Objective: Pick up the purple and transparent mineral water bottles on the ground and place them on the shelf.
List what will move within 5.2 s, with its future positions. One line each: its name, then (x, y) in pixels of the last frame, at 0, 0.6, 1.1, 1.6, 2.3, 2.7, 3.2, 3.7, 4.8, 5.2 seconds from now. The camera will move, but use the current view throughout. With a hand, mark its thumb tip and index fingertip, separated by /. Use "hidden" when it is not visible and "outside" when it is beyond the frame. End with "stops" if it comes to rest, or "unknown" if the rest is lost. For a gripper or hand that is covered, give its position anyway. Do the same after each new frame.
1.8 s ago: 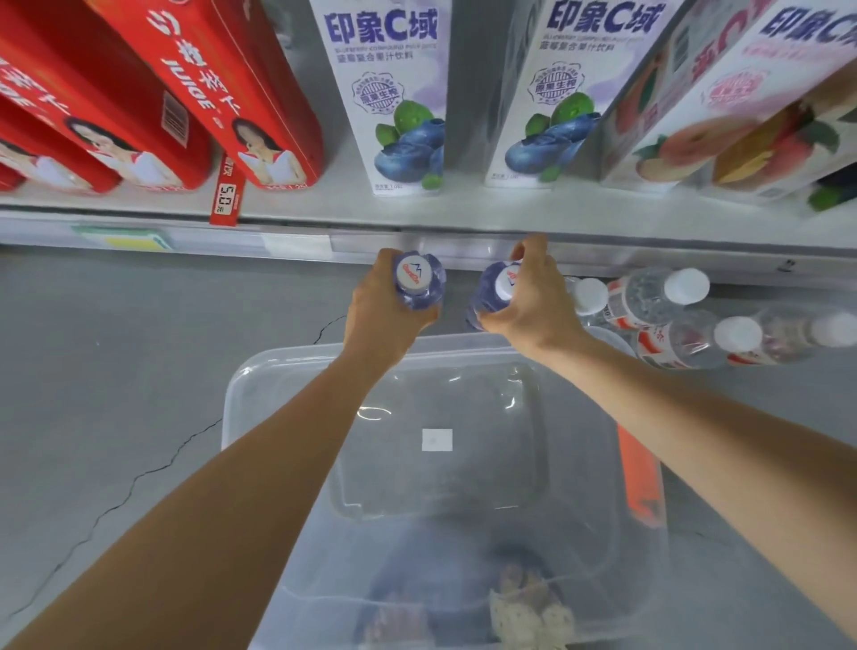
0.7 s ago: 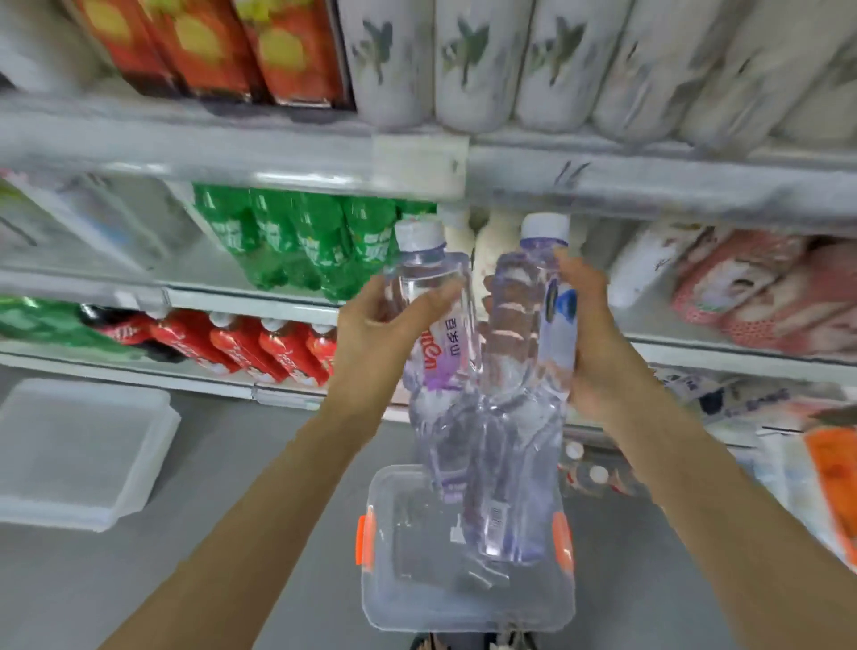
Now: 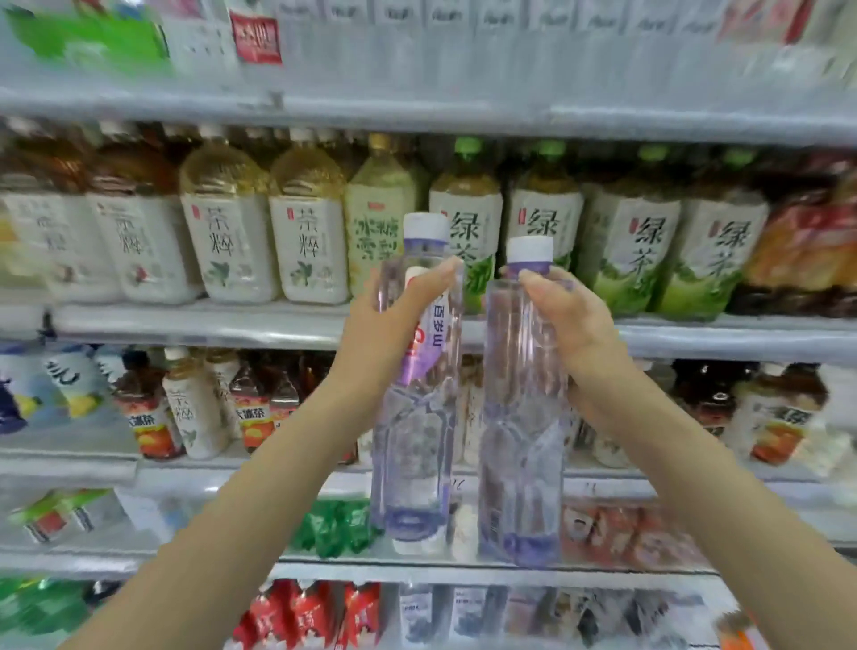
purple Ganten water bottle: (418, 386) (657, 65) outside outside outside outside outside outside outside outside
purple Ganten water bottle: (525, 405) (814, 150) outside outside outside (770, 15) (740, 27) (735, 23) (734, 21) outside
left hand: (462, 265)/(438, 252) outside outside outside outside outside outside outside outside outside
right hand: (517, 276)/(502, 265) outside outside outside outside outside (717, 78)/(732, 46) (700, 97)/(747, 13) (726, 61)/outside (806, 19)/outside

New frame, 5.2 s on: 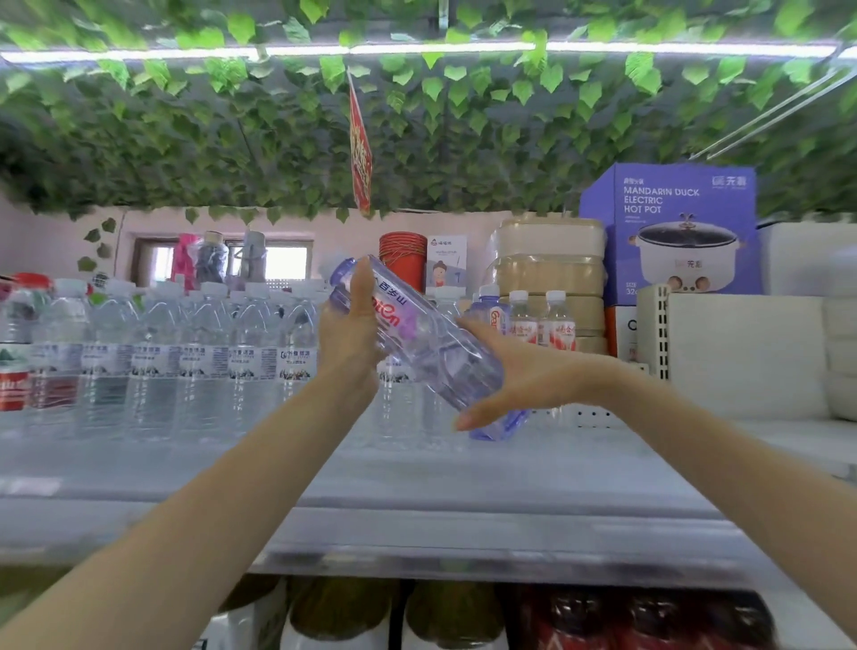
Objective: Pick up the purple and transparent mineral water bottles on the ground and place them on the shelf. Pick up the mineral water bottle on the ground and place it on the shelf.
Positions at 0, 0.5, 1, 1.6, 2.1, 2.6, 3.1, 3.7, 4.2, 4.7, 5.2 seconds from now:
purple Ganten water bottle: (423, 346) (497, 295) (500, 365) (493, 363) (489, 365) (484, 364) (484, 364) (484, 364) hidden hidden hidden
left hand: (369, 257)/(381, 283) (422, 369)/(390, 310) (430, 457)/(423, 397) (435, 452)/(433, 391) (424, 454)/(420, 388) (397, 462)/(401, 387) (361, 569)/(360, 498) outside unknown
right hand: (447, 421)/(446, 320) (467, 363)/(489, 322) (467, 413)/(501, 378) (461, 439)/(494, 386) (470, 443)/(486, 336) (450, 417)/(474, 341) (430, 550)/(449, 495) outside outside unknown

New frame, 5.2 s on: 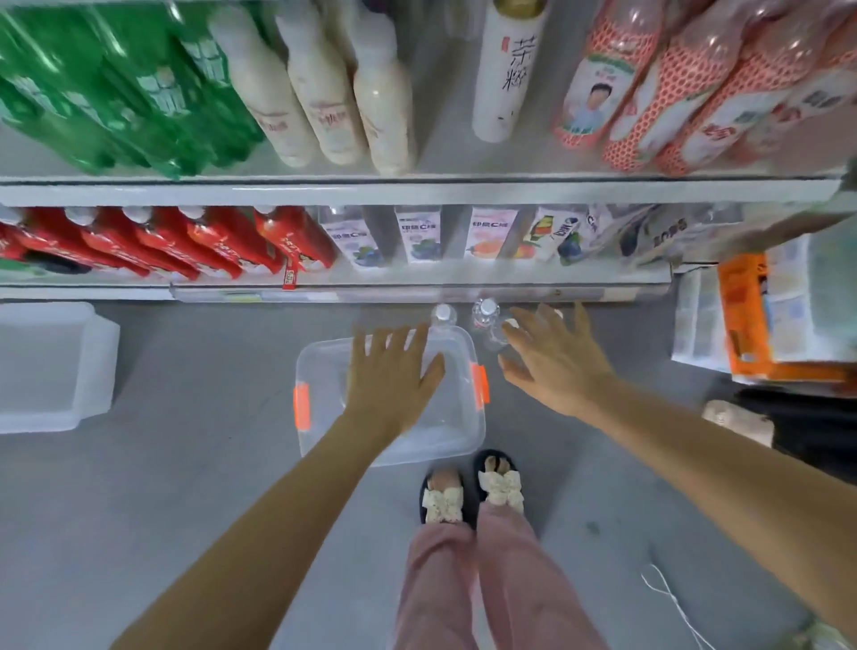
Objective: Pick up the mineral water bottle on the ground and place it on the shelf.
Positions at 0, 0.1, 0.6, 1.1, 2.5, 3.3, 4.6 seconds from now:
clear water bottle with red-and-white label: (443, 318) (443, 318) (443, 318) (448, 314) (426, 280) (361, 161) hidden
clear water bottle with red-and-white label: (485, 315) (485, 315) (485, 315) (481, 314) (463, 278) (500, 148) hidden
left hand: (438, 356)/(416, 336) (434, 365)/(412, 358) (452, 344)/(436, 324) (461, 320)/(427, 283) (442, 266)/(424, 244) outside unknown
right hand: (509, 371)/(522, 341) (499, 364)/(513, 342) (488, 343)/(497, 319) (480, 318)/(487, 293) (452, 270)/(457, 250) (485, 7)/outside unknown

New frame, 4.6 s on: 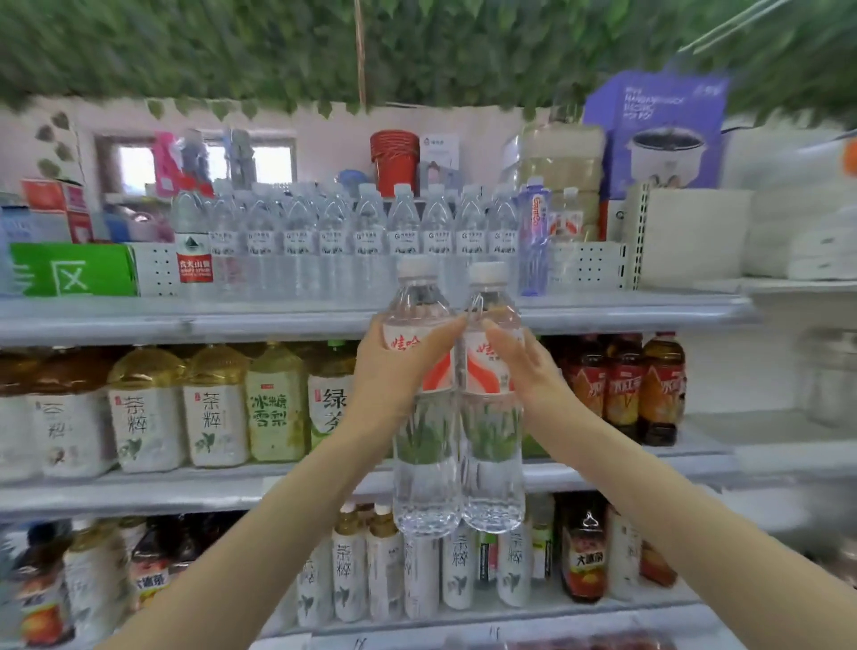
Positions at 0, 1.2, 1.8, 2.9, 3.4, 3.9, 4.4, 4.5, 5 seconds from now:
clear water bottle with red-and-white label: (423, 399) (597, 287) (530, 239) (520, 246) (517, 247) (518, 244) stops
clear water bottle with red-and-white label: (491, 399) (780, 268) (695, 216) (598, 227) (590, 230) (590, 231) (607, 226) (607, 226) (621, 219)
left hand: (478, 316)/(430, 295) (648, 184)/(567, 194) (505, 166)/(505, 183) (481, 195)/(489, 196) (483, 195)/(488, 197) (483, 194)/(495, 201) (484, 196)/(497, 206) (485, 195)/(497, 205) (504, 186)/(503, 209)
right hand: (487, 327)/(477, 300) (676, 225)/(636, 210) (707, 170)/(668, 183) (557, 223)/(562, 216) (552, 264)/(562, 239) (553, 266)/(557, 252) (557, 281)/(565, 213) (556, 282)/(565, 214) (577, 254)/(588, 204)

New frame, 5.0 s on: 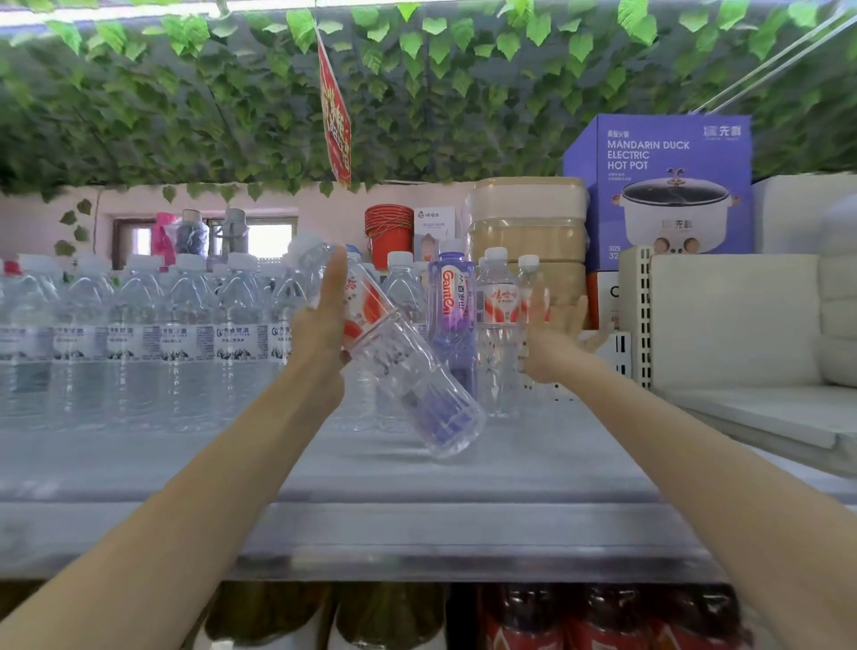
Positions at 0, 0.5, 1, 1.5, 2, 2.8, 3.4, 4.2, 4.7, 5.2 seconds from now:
clear water bottle with red-and-white label: (392, 348) (425, 296) (557, 287) (564, 333) (542, 333) (540, 332) (536, 336) (536, 336) (536, 336) hidden
left hand: (342, 251)/(362, 290) (378, 207)/(407, 256) (459, 382)/(418, 300) (473, 405)/(443, 324) (471, 410)/(448, 335) (470, 410)/(456, 340) (470, 405)/(465, 332) (338, 611)/(342, 501) outside outside
right hand: (526, 357)/(538, 278) (445, 398)/(462, 278) (510, 354)/(533, 306) (534, 380)/(589, 344) (536, 398)/(563, 360) (539, 396)/(554, 292) (514, 384)/(517, 293) (403, 585)/(426, 475) outside outside

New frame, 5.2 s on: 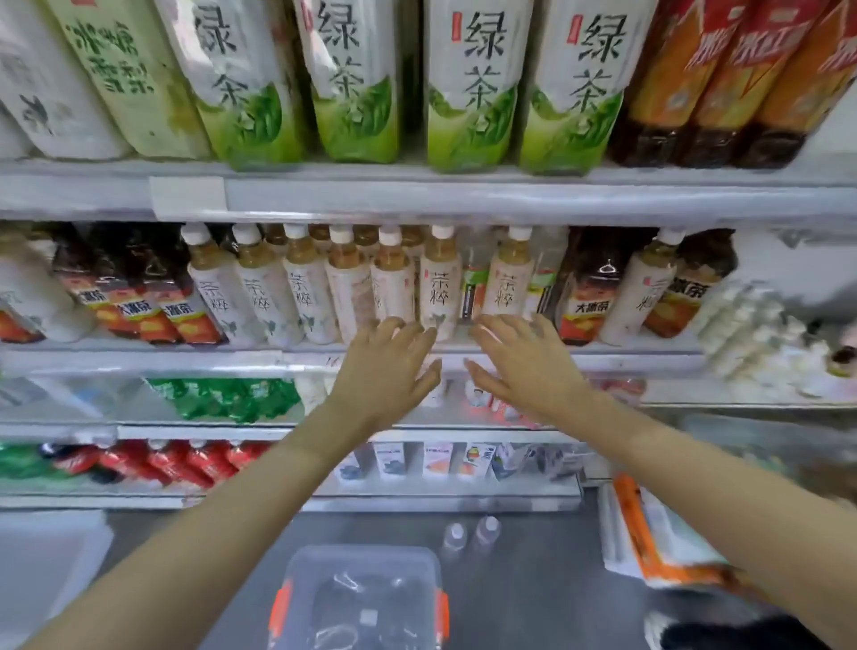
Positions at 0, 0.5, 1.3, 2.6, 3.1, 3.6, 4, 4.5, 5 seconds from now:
clear water bottle with red-and-white label: (453, 543) (453, 543) (453, 543) (458, 537) (462, 537) (460, 534) (460, 482) (476, 428) (516, 323)
clear water bottle with red-and-white label: (485, 535) (485, 535) (485, 535) (487, 533) (491, 543) (499, 529) (497, 482) (527, 432) (593, 329)
left hand: (434, 360)/(421, 343) (455, 479)/(444, 469) (460, 574)/(447, 572) (464, 553)/(455, 524) (472, 541)/(460, 523) (474, 540)/(462, 513) (474, 494)/(461, 468) (505, 440)/(471, 390) (565, 300)/(533, 245)
right hand: (470, 361)/(479, 338) (492, 484)/(499, 471) (471, 577)/(474, 558) (477, 542)/(491, 519) (481, 549)/(495, 531) (487, 531)/(504, 513) (488, 495)/(496, 455) (514, 434)/(530, 393) (588, 312)/(603, 267)

